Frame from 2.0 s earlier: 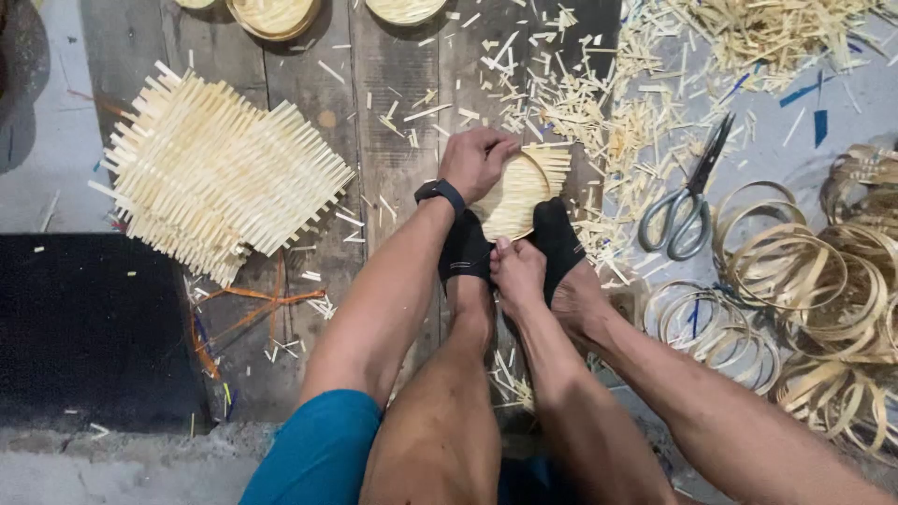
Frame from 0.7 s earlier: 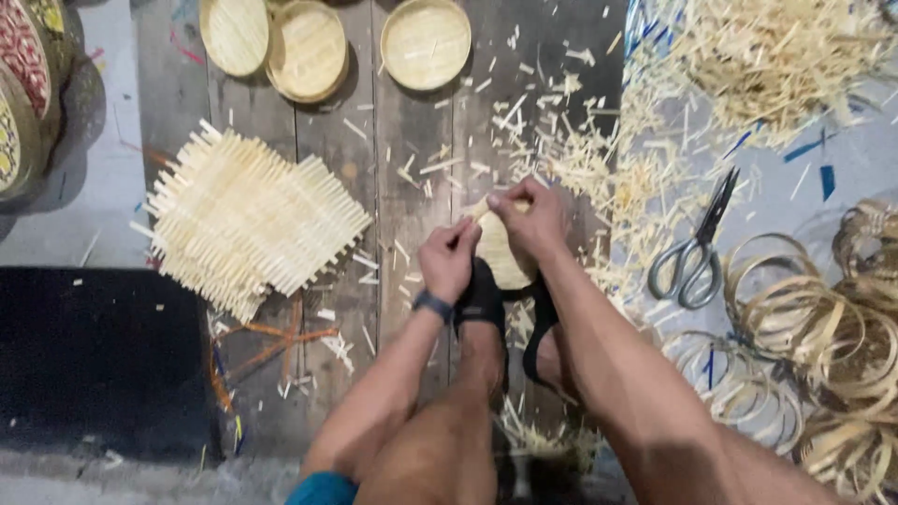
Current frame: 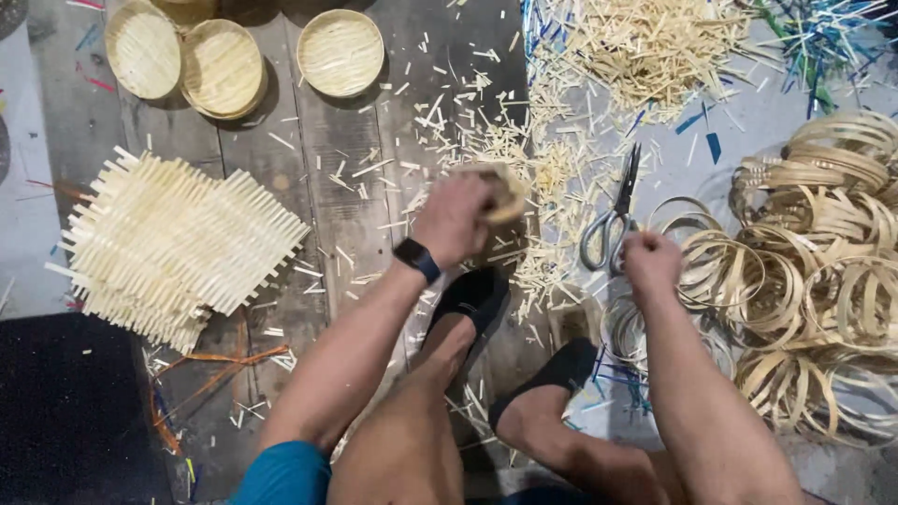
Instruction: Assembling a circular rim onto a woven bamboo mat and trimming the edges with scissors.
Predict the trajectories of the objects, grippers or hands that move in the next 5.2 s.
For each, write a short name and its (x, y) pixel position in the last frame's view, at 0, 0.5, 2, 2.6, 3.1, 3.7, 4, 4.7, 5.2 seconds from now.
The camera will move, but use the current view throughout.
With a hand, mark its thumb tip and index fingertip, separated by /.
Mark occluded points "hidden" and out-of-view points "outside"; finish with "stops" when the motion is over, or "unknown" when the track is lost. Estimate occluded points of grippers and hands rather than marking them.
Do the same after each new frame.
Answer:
metal scissors: (619, 217) (622, 214) (559, 222) (552, 219) (555, 219) (553, 220) (552, 223) (537, 213) (589, 214)
round wooden mold with handle: (494, 196) (481, 208) (489, 207) (492, 216) (488, 213) (478, 212) (477, 210) (477, 212) (484, 218)
woven bamboo mat with round rim: (455, 231) (480, 211) (489, 206) (488, 210) (484, 209) (474, 205) (474, 203) (476, 206) (481, 211)
left hand: (481, 216)/(490, 197) (506, 230)/(485, 179) (496, 229)/(484, 186) (499, 236)/(507, 192) (511, 238)/(495, 190) (503, 240)/(470, 184) (492, 237)/(485, 181) (500, 237)/(504, 204) (509, 234)/(490, 189)
right hand: (636, 236)/(632, 239) (607, 253)/(612, 249) (568, 243)/(589, 238) (551, 240)/(586, 236) (571, 233)/(593, 233) (563, 234)/(589, 229) (561, 242)/(584, 244) (542, 230)/(577, 214) (569, 240)/(609, 235)

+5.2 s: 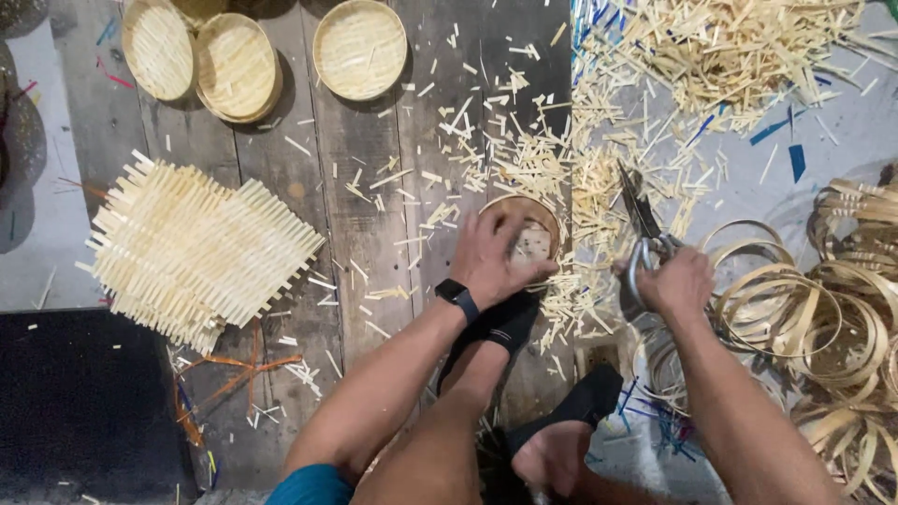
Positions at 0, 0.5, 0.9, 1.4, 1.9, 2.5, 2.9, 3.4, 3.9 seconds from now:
round wooden mold with handle: (523, 237) (528, 255) (537, 239) (521, 226) (512, 257) (528, 250) (556, 261) (492, 257) (491, 244)
woven bamboo mat with round rim: (519, 237) (529, 249) (533, 244) (520, 230) (505, 259) (517, 230) (377, 66) (374, 52) (374, 52)
left hand: (549, 259)/(533, 206) (538, 208)/(537, 203) (499, 199)/(503, 201) (484, 247)/(494, 242) (482, 259)/(478, 258) (487, 217)/(492, 212) (286, 76)/(344, 71) (460, 253)/(461, 244) (287, 289)/(260, 256)
right hand: (619, 260)/(666, 257) (559, 243)/(564, 237) (581, 241)/(567, 247) (556, 247)/(550, 255) (535, 261)/(557, 227) (523, 253)/(532, 247) (575, 257)/(555, 251) (541, 255)/(527, 253) (526, 258)/(525, 252)

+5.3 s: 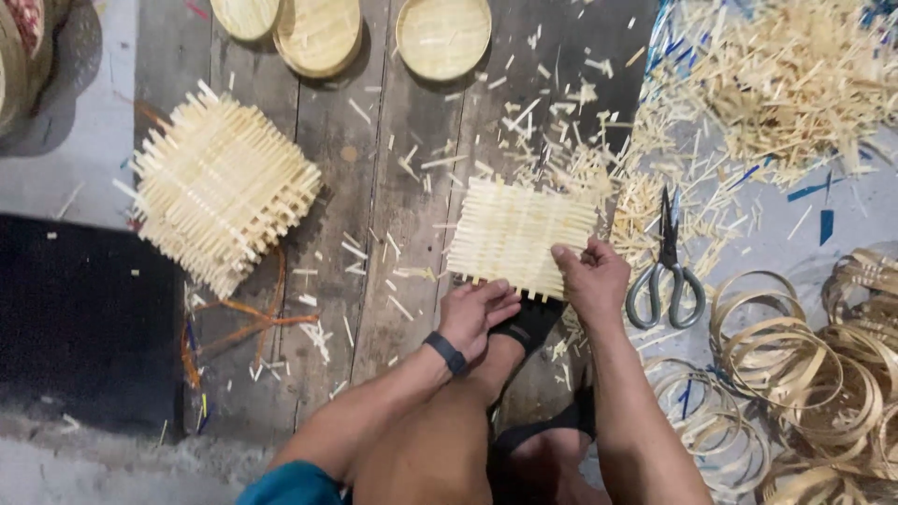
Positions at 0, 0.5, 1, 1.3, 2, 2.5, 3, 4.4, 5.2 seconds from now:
bamboo rim ring: hidden hidden hidden (861, 408) (646, 299) (589, 337) (580, 335) (528, 244) (526, 246)
left hand: (501, 285)/(503, 285) (500, 286)/(504, 288) (496, 286)/(501, 286) (527, 326)/(532, 326) (596, 244)/(614, 266) (577, 270)/(582, 281) (576, 227)/(605, 296) (480, 234)/(475, 232) (486, 239)/(479, 224)
right hand: (556, 250)/(567, 246) (536, 198)/(539, 188) (625, 199)/(640, 180) (826, 398)/(875, 422) (637, 361)/(627, 352) (599, 290)/(604, 267) (576, 275)/(584, 268) (571, 246)/(581, 242) (570, 241)/(581, 239)

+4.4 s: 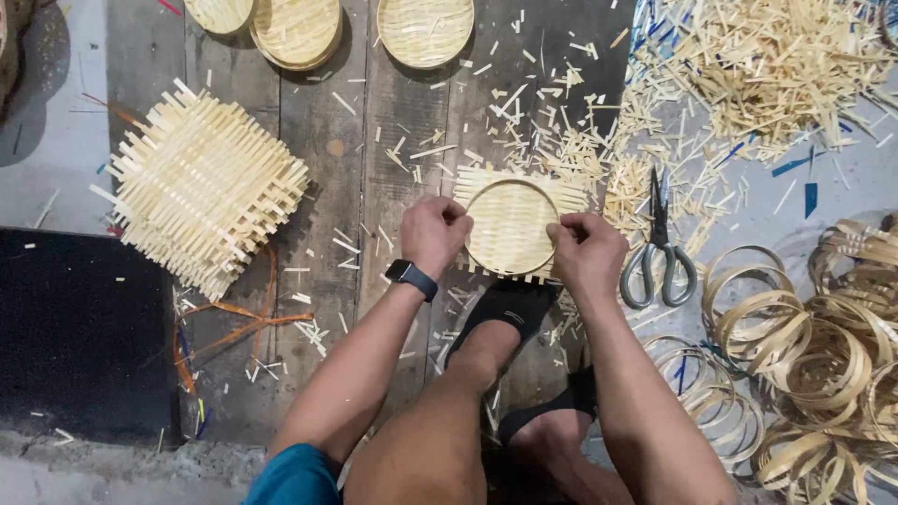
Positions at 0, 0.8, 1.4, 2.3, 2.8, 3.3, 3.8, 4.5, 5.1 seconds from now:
metal scissors: (658, 247) (658, 247) (658, 247) (658, 247) (658, 247) (658, 247) (658, 247) (682, 269) (638, 279)
woven bamboo mat: (516, 224) (516, 224) (522, 234) (515, 232) (494, 233) (500, 232) (519, 231) (547, 230) (545, 215)
bamboo rim ring: (511, 226) (509, 228) (513, 236) (512, 235) (497, 236) (500, 232) (519, 231) (546, 230) (545, 215)
left hand: (463, 218)/(457, 215) (468, 223)/(460, 208) (529, 188)/(528, 191) (522, 181)/(514, 184) (451, 173)/(440, 167) (467, 204)/(454, 193) (536, 236)/(560, 221) (555, 261)/(578, 216) (562, 246)/(561, 184)
right hand: (554, 226)/(564, 222) (553, 221)/(564, 219) (550, 231)/(563, 228) (546, 212)/(552, 229) (482, 185)/(496, 192) (512, 178)/(516, 179) (664, 284)/(673, 286) (637, 301)/(652, 316) (598, 296)/(614, 316)

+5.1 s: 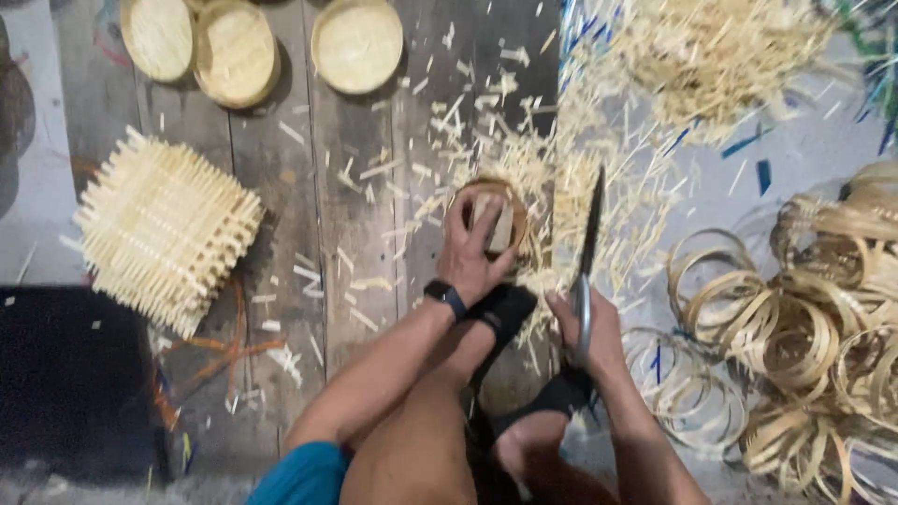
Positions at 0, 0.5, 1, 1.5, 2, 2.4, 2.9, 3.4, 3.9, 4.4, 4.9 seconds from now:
metal scissors: (585, 274) (570, 256) (584, 255) (571, 248) (573, 243) (575, 238) (566, 239) (558, 234) (569, 239) (614, 239) (612, 246)
round wooden mold with handle: (491, 220) (500, 227) (500, 221) (504, 228) (504, 230) (494, 216) (499, 224) (497, 224) (504, 232) (504, 227) (508, 247)
woven bamboo mat: (488, 224) (493, 223) (494, 215) (493, 220) (489, 222) (479, 208) (481, 213) (486, 216) (492, 217) (494, 215) (507, 233)
bamboo rim ring: (488, 224) (493, 223) (494, 215) (493, 220) (489, 222) (479, 208) (481, 213) (486, 216) (492, 217) (494, 215) (507, 233)
left hand: (511, 251)/(496, 194) (522, 249)/(511, 201) (520, 256)/(513, 200) (526, 259)/(530, 215) (512, 265)/(532, 233) (511, 241)/(485, 182) (501, 247)/(507, 200) (520, 249)/(512, 192) (506, 259)/(513, 201) (512, 259)/(483, 163) (513, 198)/(512, 195)
right hand: (551, 295)/(571, 312) (581, 278)/(601, 278) (587, 269)/(614, 272) (569, 268)/(606, 263) (574, 265)/(614, 253) (574, 257)/(610, 242) (562, 259)/(604, 252) (555, 258)/(595, 248) (566, 262)/(610, 248) (602, 260)/(635, 260) (540, 237)/(540, 235)

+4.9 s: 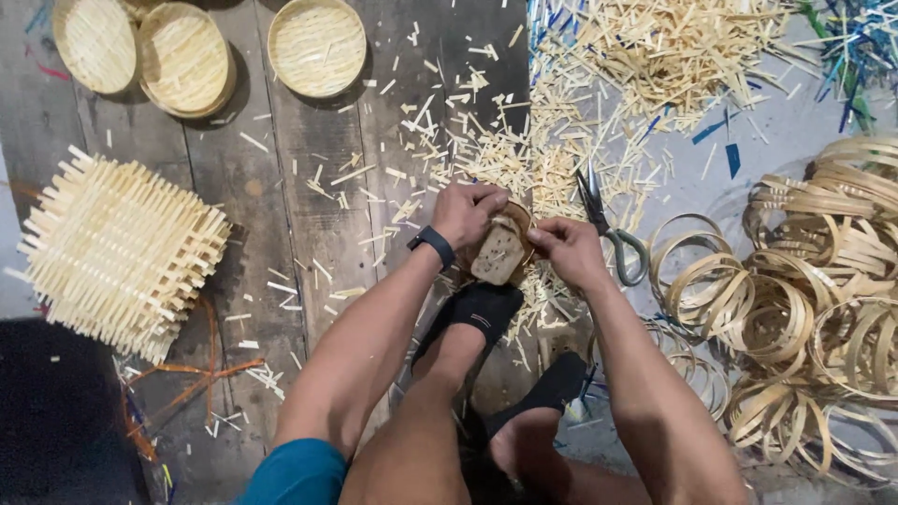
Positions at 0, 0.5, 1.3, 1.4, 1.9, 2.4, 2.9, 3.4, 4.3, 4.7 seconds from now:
round wooden mold with handle: (498, 247) (485, 232) (485, 242) (498, 265) (490, 262) (484, 266) (442, 260) (434, 259) (424, 247) (423, 247)
woven bamboo mat: (498, 240) (478, 236) (466, 245) (469, 252) (427, 266) outside outside hidden hidden hidden
bamboo rim ring: (498, 240) (478, 236) (466, 245) (469, 252) (427, 266) outside outside hidden hidden hidden
woven bamboo mat: (122, 252) (122, 252) (122, 252) (122, 252) (122, 252) (122, 252) (122, 252) (102, 273) (161, 250) (224, 197)
left hand: (502, 197)/(500, 193) (448, 244)/(444, 216) (449, 243)/(451, 245) (466, 247)/(461, 241) (433, 203)/(439, 201) (397, 186)/(404, 193) (376, 241)/(358, 220) (162, 307)/(119, 278) (153, 308)/(133, 313) (146, 270)/(136, 268)
right hand: (530, 235)/(531, 233) (521, 249)/(512, 252) (519, 254)/(514, 262) (527, 238)/(512, 248) (500, 255)/(499, 246) (508, 264)/(496, 263) (478, 262)/(476, 257) (477, 266)/(470, 263) (475, 255)/(467, 261) (485, 238)/(485, 236)

